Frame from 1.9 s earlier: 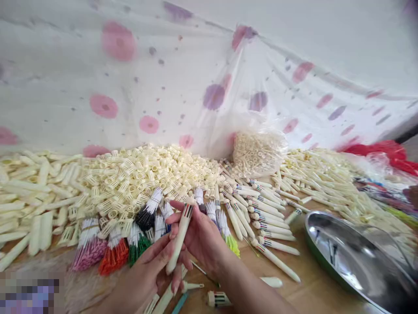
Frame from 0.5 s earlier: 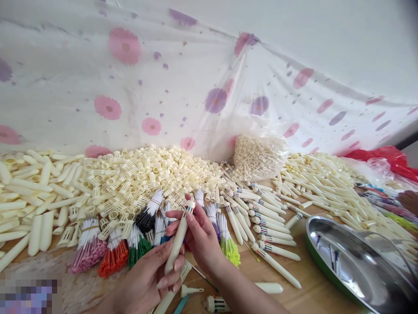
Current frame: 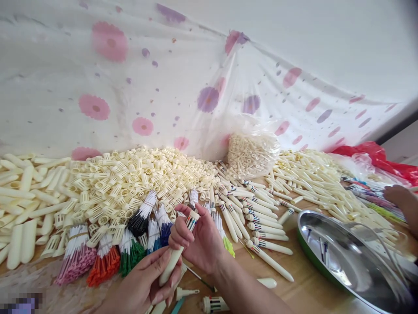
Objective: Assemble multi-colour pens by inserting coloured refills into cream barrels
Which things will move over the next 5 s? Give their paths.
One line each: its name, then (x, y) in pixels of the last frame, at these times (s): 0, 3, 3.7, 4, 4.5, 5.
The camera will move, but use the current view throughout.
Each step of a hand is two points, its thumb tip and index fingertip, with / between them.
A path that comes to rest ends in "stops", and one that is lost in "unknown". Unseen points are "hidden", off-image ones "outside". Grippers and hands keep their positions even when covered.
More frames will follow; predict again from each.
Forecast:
right hand: (195, 200)/(179, 210) (141, 282)/(151, 289) (70, 276)/(57, 272) (62, 285)/(62, 278) (119, 226)/(119, 225) unknown

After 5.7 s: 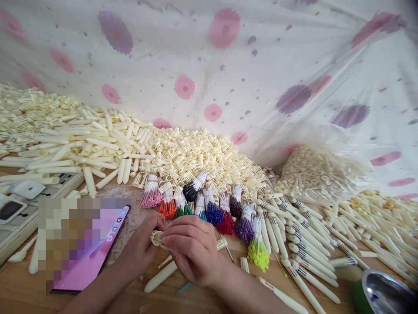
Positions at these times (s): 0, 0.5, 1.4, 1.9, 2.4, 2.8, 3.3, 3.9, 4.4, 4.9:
cream slotted pen barrel: (155, 239) (157, 239) (158, 245) (159, 249) (161, 246) (157, 238) (147, 228) (161, 236) (168, 241) (170, 242)
orange-tipped refill: hidden hidden hidden hidden hidden hidden hidden (196, 199) (196, 213) (195, 215)
left hand: (163, 233)/(167, 235) (165, 238)/(168, 231) (168, 229)/(173, 226) (171, 234)/(173, 232) (173, 231)/(175, 230) (165, 222)/(167, 221) (155, 208)/(155, 214) (169, 219)/(168, 226) (176, 231)/(177, 236) (177, 233)/(178, 237)
right hand: (172, 247)/(160, 247) (170, 230)/(165, 233) (176, 210)/(181, 214) (175, 214)/(181, 225) (177, 208)/(184, 223) (184, 199)/(182, 203) (162, 216)/(161, 212) (209, 199)/(208, 196) (205, 198)/(208, 197) (200, 201)/(204, 201)

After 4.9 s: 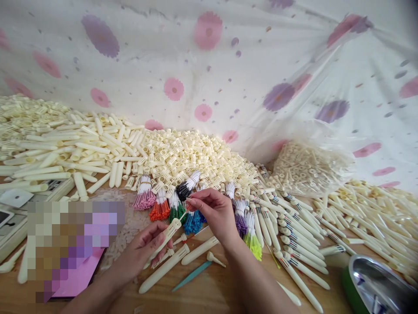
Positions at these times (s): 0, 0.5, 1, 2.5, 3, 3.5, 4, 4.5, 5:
cream slotted pen barrel: (162, 242) (159, 241) (159, 240) (157, 238) (149, 233) (154, 238) (167, 239) (168, 241) (170, 244)
orange-tipped refill: (185, 214) (176, 214) (176, 212) (166, 223) (156, 214) (161, 216) hidden hidden hidden
green-tipped refill: hidden hidden hidden hidden hidden hidden (197, 202) (195, 208) (192, 214)
left hand: (169, 233)/(170, 236) (165, 230)/(167, 233) (165, 230)/(167, 233) (165, 225)/(166, 225) (157, 217)/(158, 220) (163, 220)/(162, 223) (177, 235)/(174, 234) (177, 240)/(173, 238) (177, 243)/(174, 243)
right hand: (190, 200)/(194, 199) (184, 205)/(176, 209) (180, 203)/(180, 207) (178, 208)/(179, 216) (176, 224)/(170, 217) (170, 245)/(164, 247) (210, 195)/(211, 194) (205, 195)/(206, 195) (198, 197)/(200, 197)

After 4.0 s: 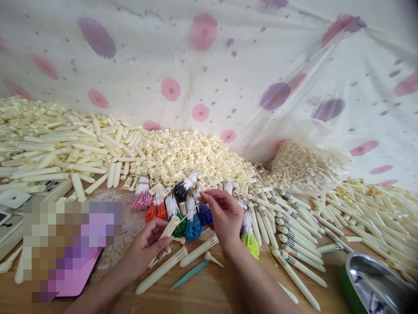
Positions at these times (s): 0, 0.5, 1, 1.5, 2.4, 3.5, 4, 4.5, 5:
cream slotted pen barrel: (164, 238) (165, 240) (166, 243) (165, 243) (165, 240) (167, 244) (165, 246) (165, 247) (159, 238)
green-tipped refill: (193, 201) (191, 207) (188, 213) (186, 215) (177, 219) (178, 225) (176, 228) (178, 232) (166, 218)
left hand: (173, 235)/(171, 233) (174, 239)/(170, 238) (174, 242)/(171, 242) (174, 240)/(170, 240) (173, 239)/(170, 239) (174, 243)/(171, 243) (173, 243)/(170, 242) (175, 245)/(171, 246) (167, 225)/(165, 228)
right hand: (206, 194)/(207, 193) (201, 194)/(202, 194) (195, 196)/(196, 196) (190, 200)/(192, 200) (176, 214)/(177, 220) (179, 221)/(181, 225) (174, 224)/(181, 233) (180, 254)/(177, 239) (196, 206)/(190, 202)

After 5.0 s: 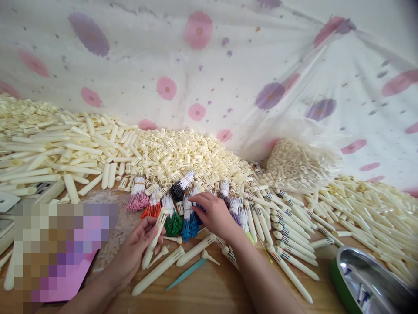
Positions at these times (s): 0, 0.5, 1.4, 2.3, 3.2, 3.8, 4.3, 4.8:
cream slotted pen barrel: (155, 238) (163, 242) (154, 226) (170, 214) (170, 214) (170, 213) (180, 216) (181, 219)
green-tipped refill: (163, 218) (171, 221) (160, 205) (175, 195) hidden hidden hidden hidden
black-tipped refill: hidden hidden hidden hidden hidden (193, 204) (215, 186) (209, 191)
bundle of black refills: (182, 187) (178, 189) (180, 196) (184, 190) stops
left hand: (163, 226)/(162, 228) (170, 227)/(172, 225) (164, 212)/(163, 208) (177, 199)/(177, 198) (178, 200)/(177, 199) (178, 199)/(176, 198) (185, 214)/(186, 208) (187, 216)/(189, 211)
right hand: (193, 205)/(187, 202) (176, 189)/(172, 187) (187, 209)/(184, 194) (184, 206)/(182, 196) (187, 208)/(182, 201) (202, 208)/(195, 203) (234, 180)/(234, 180) (218, 185)/(217, 184)

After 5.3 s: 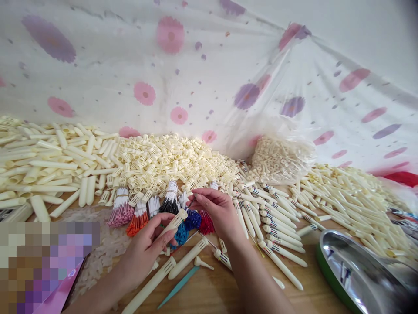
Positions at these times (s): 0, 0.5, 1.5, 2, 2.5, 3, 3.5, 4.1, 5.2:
cream slotted pen barrel: (170, 229) (170, 232) (169, 229) (169, 230) (168, 230) (166, 231) (164, 224) (158, 234) (163, 231)
black-tipped refill: (189, 200) (186, 212) (184, 207) (182, 210) (179, 215) (178, 220) (173, 215) (164, 210) (171, 218)
left hand: (174, 228)/(176, 221) (176, 230)/(178, 222) (175, 227)/(176, 220) (175, 228)/(176, 221) (175, 228)/(177, 221) (173, 229)/(173, 223) (171, 222)/(170, 217) (168, 215)/(165, 223) (173, 225)/(170, 227)
right hand: (196, 197)/(192, 193) (190, 201)/(191, 203) (189, 201)/(185, 201) (187, 201)/(182, 207) (183, 206)/(185, 214) (183, 214)/(183, 229) (189, 204)/(183, 211) (174, 243)/(172, 244) (179, 252)/(171, 248)

